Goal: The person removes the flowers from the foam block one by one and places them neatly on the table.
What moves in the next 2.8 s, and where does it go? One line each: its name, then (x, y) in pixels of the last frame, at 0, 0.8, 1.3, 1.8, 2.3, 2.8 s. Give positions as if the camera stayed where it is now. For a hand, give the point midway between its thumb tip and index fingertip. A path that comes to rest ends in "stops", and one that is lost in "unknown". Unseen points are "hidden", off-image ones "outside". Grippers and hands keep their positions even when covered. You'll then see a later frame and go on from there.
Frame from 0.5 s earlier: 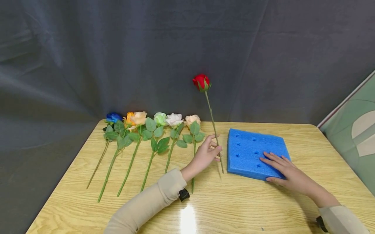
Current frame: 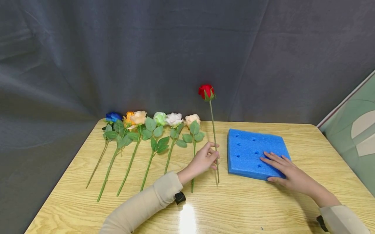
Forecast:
red rose with green stem: (214, 131) (212, 144) (211, 148) (209, 151) (209, 153) (209, 154)
left hand: (224, 149) (220, 162) (219, 166) (218, 167) (216, 166) unknown

